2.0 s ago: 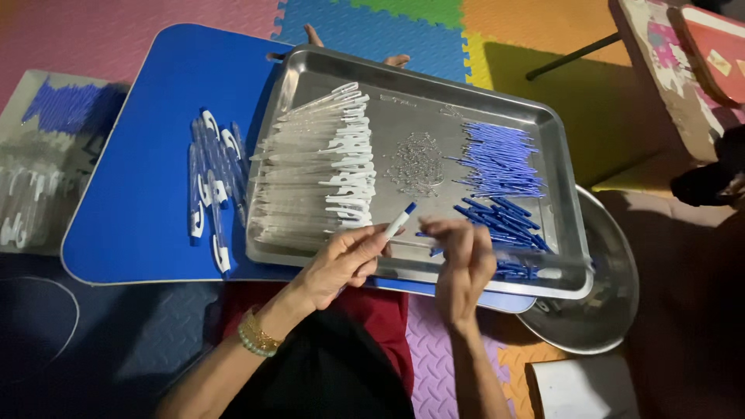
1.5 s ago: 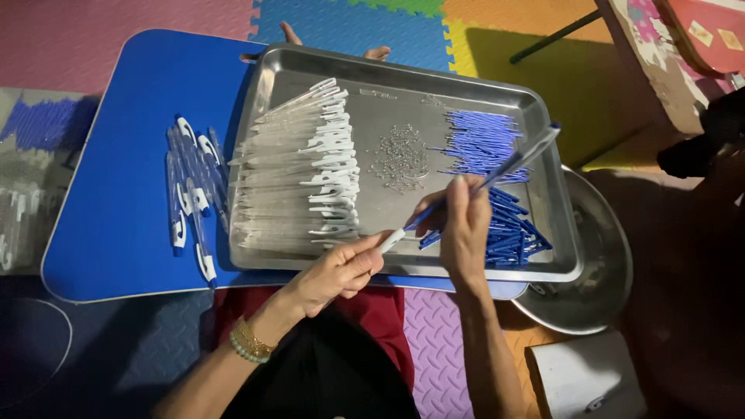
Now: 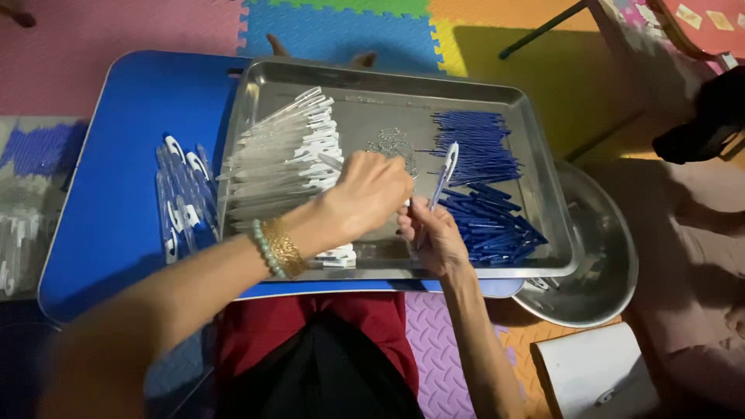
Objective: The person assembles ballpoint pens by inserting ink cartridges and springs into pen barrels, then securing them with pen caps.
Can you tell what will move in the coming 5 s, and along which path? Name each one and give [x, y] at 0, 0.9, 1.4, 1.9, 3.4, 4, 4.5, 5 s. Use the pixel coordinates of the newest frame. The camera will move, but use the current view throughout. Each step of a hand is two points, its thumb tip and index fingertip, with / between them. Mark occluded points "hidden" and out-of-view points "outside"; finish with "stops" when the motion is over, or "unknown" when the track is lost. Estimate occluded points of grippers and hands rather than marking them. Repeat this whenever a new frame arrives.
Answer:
clear pen with white clip and blue button: [443, 180] [536, 138] [558, 166] [517, 196] [449, 215] [421, 240] [420, 245] [428, 255]
clear pen barrel with white clip: [355, 175] [278, 109] hidden hidden hidden hidden hidden hidden
clear pen barrel with white clip: [166, 219] [166, 219] [166, 219] [162, 220] [322, 245] [331, 241] [332, 246] [334, 251]
left hand: [395, 200]/[390, 194] [298, 127]/[302, 113] [188, 122]/[185, 129] [153, 198]/[151, 197] [335, 252]/[347, 229] [340, 243]/[351, 228] [347, 247]/[354, 229] [347, 250]/[355, 230]
right hand: [415, 201]/[408, 203] [514, 157]/[512, 156] [525, 199]/[507, 208] [515, 205]/[478, 227] [435, 204]/[408, 218] [362, 230]/[370, 228] [359, 230]/[369, 229] [375, 228]/[371, 237]

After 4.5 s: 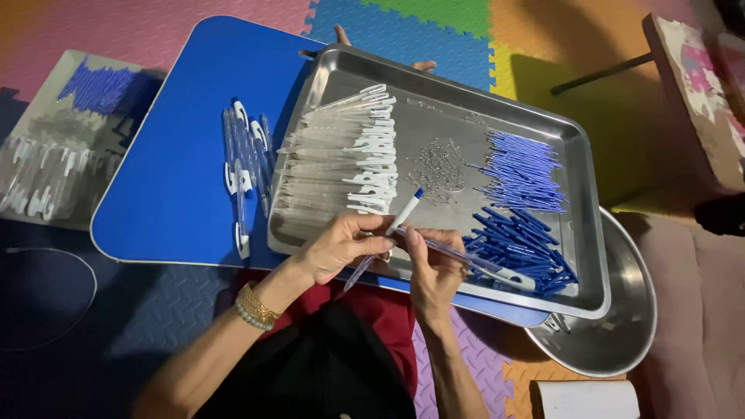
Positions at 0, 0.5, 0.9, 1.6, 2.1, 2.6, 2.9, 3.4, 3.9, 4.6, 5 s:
clear pen with white clip and blue button: [468, 258] [477, 269] [479, 212] [557, 217] [537, 226] [528, 200] [577, 190] [574, 200] [606, 226] [513, 245] [366, 309]
clear pen barrel with white clip: [383, 241] [379, 246] [380, 247] [377, 254] [409, 203] [397, 141] [412, 134] [345, 102] hidden hidden hidden
clear pen barrel with white clip: [240, 213] [240, 213] [240, 213] [240, 213] [240, 213] [240, 213] [240, 213] [240, 213] [240, 213] [224, 217] [346, 245]
dark blue pen plunger: [419, 193] [422, 204] [429, 225] [527, 257] hidden hidden hidden hidden hidden hidden hidden
thin blue ink refill: hidden hidden hidden hidden hidden [451, 189] [542, 202] hidden hidden hidden hidden
left hand: [396, 245]/[404, 229] [391, 248]/[400, 231] [391, 256]/[403, 231] [387, 261]/[402, 235] [417, 210]/[427, 213] [417, 165]/[413, 162] [414, 141]/[419, 144] [358, 102]/[368, 96] [246, 124]/[226, 111] [233, 209]/[234, 167] [348, 221]/[357, 202]
right hand: [410, 231]/[419, 232] [429, 232]/[422, 240] [438, 218]/[427, 221] [532, 234]/[526, 252] [491, 214]/[467, 207] [476, 201]/[468, 203] [547, 194]/[541, 204] [560, 203]/[560, 203] [569, 236]/[561, 255] [482, 260]/[474, 274] [357, 276]/[349, 254]

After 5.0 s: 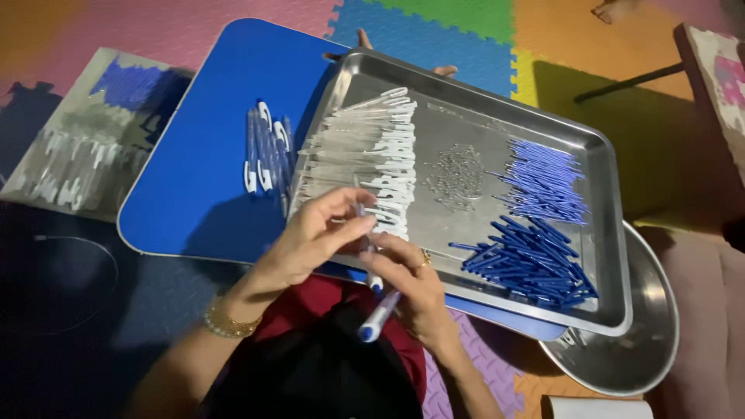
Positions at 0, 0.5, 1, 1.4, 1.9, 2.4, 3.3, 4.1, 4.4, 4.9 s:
clear pen with white clip and blue button: [382, 312] [524, 221] [509, 276] [500, 284] [470, 320] [503, 234] [611, 227] [518, 238] [577, 215] [618, 213]
clear pen barrel with white clip: [368, 247] [421, 253] [420, 256] [420, 256] [410, 261] [426, 287] [429, 306] [445, 299] [442, 259] [445, 194]
dark blue pen plunger: [377, 289] [457, 211] [443, 207] [442, 212] [435, 214] [450, 254] [488, 257] hidden hidden hidden
thin blue ink refill: hidden hidden hidden hidden hidden hidden hidden [469, 266] [490, 239] [523, 214]
left hand: [368, 222]/[377, 204] [424, 268]/[427, 257] [426, 263]/[435, 235] [428, 269]/[436, 236] [417, 266]/[424, 241] [416, 297]/[441, 256] [423, 316]/[452, 264] [426, 304]/[459, 258] [423, 272]/[455, 236] [443, 204]/[460, 200]
right hand: [374, 278]/[367, 256] [483, 235]/[452, 228] [448, 252]/[455, 252] [432, 254]/[439, 254] [422, 261]/[420, 261] [461, 238]/[448, 255] [570, 229]/[550, 227] [484, 253]/[475, 259] [537, 223]/[520, 226] [586, 210]/[569, 211]

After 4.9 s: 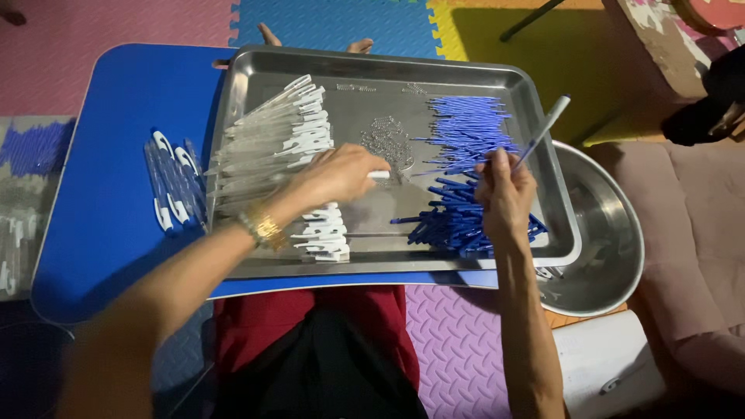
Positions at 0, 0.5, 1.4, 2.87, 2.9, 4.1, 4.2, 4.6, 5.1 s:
clear pen with white clip and blue button: [533, 144] [510, 134] [625, 168] [467, 136] [467, 136] [484, 169] [486, 168] [487, 166] [495, 165]
clear pen barrel with white clip: [338, 178] [350, 152] [275, 98] hidden hidden hidden hidden hidden hidden
left hand: [370, 183]/[388, 173] [366, 146]/[369, 151] [302, 99]/[301, 94] [440, 147]/[441, 145] [440, 145]/[440, 145] [230, 94]/[238, 96] [199, 96]/[208, 99] [258, 109]/[263, 104] [268, 93]/[264, 88]
right hand: [503, 151]/[489, 155] [483, 147]/[472, 149] [581, 150]/[573, 154] [468, 153]/[467, 137] [466, 153]/[467, 140] [489, 178]/[489, 172] [488, 176]/[489, 172] [488, 176]/[494, 176] [490, 178]/[496, 177]

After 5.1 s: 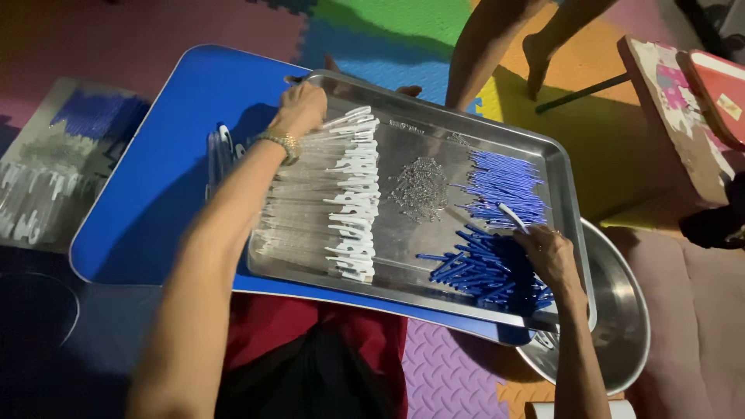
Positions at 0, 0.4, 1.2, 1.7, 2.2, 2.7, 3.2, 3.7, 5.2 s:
clear pen with white clip and blue button: [520, 226] [518, 216] [540, 246] [492, 236] [432, 223] [474, 272] [462, 279] [449, 334] [574, 220]
clear pen barrel with white clip: [205, 181] [205, 181] [206, 186] [255, 179] [341, 290] [367, 266] [367, 270] [371, 272] [372, 305]
dark blue pen plunger: hidden hidden hidden [330, 228] [372, 220] [409, 213] [406, 217] [408, 214] [516, 255]
left hand: [320, 113]/[318, 108] [410, 178]/[421, 170] [228, 171]/[210, 167] [275, 170]/[269, 157] [362, 277]/[377, 275] [376, 271]/[392, 251] [382, 280]/[395, 253] [388, 278]/[398, 251] [383, 308]/[411, 256]
right hand: [514, 237]/[519, 237] [508, 230]/[521, 243] [509, 249]/[499, 242] [404, 249]/[392, 227] [401, 243]/[393, 237] [424, 260]/[434, 257] [410, 256]/[418, 261] [387, 261]/[397, 271] [538, 230]/[528, 236]

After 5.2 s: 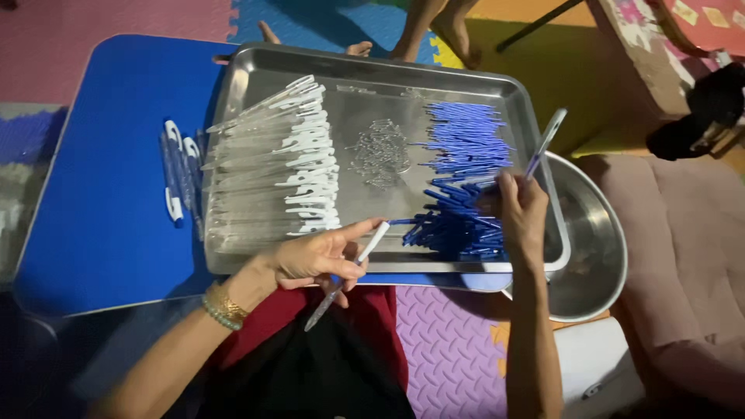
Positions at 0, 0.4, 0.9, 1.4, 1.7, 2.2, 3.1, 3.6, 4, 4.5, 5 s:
clear pen with white clip and blue button: [539, 154] [547, 178] [433, 164] [484, 160] [462, 158] [508, 153] [398, 234] [395, 227] [364, 279] [382, 212] [418, 240]
clear pen barrel with white clip: [347, 276] [359, 251] [380, 149] [322, 149] [296, 136] [268, 105] hidden hidden hidden hidden hidden
clear pen barrel with white clip: [169, 180] [169, 180] [169, 180] [169, 180] hidden hidden [181, 185] [163, 207] [242, 238] [327, 258] [322, 259]
thin blue ink refill: hidden hidden hidden [429, 181] [437, 183] [473, 178] hidden hidden hidden hidden hidden
left hand: [362, 277]/[384, 220] [369, 252]/[390, 205] [388, 174]/[374, 168] [326, 142]/[332, 158] [300, 133]/[304, 145] [276, 120]/[284, 107] [187, 179]/[170, 160] [178, 210]/[178, 184] [252, 229]/[250, 210] [334, 267]/[326, 268] [335, 259]/[338, 237]
right hand: [505, 171]/[498, 178] [512, 204]/[502, 188] [410, 173]/[398, 183] [453, 184]/[452, 178] [453, 183]/[454, 176] [494, 178]/[498, 173] [402, 219]/[388, 209] [403, 228]/[385, 207] [332, 261]/[328, 235] [344, 239]/[328, 232] [360, 240]/[361, 238]

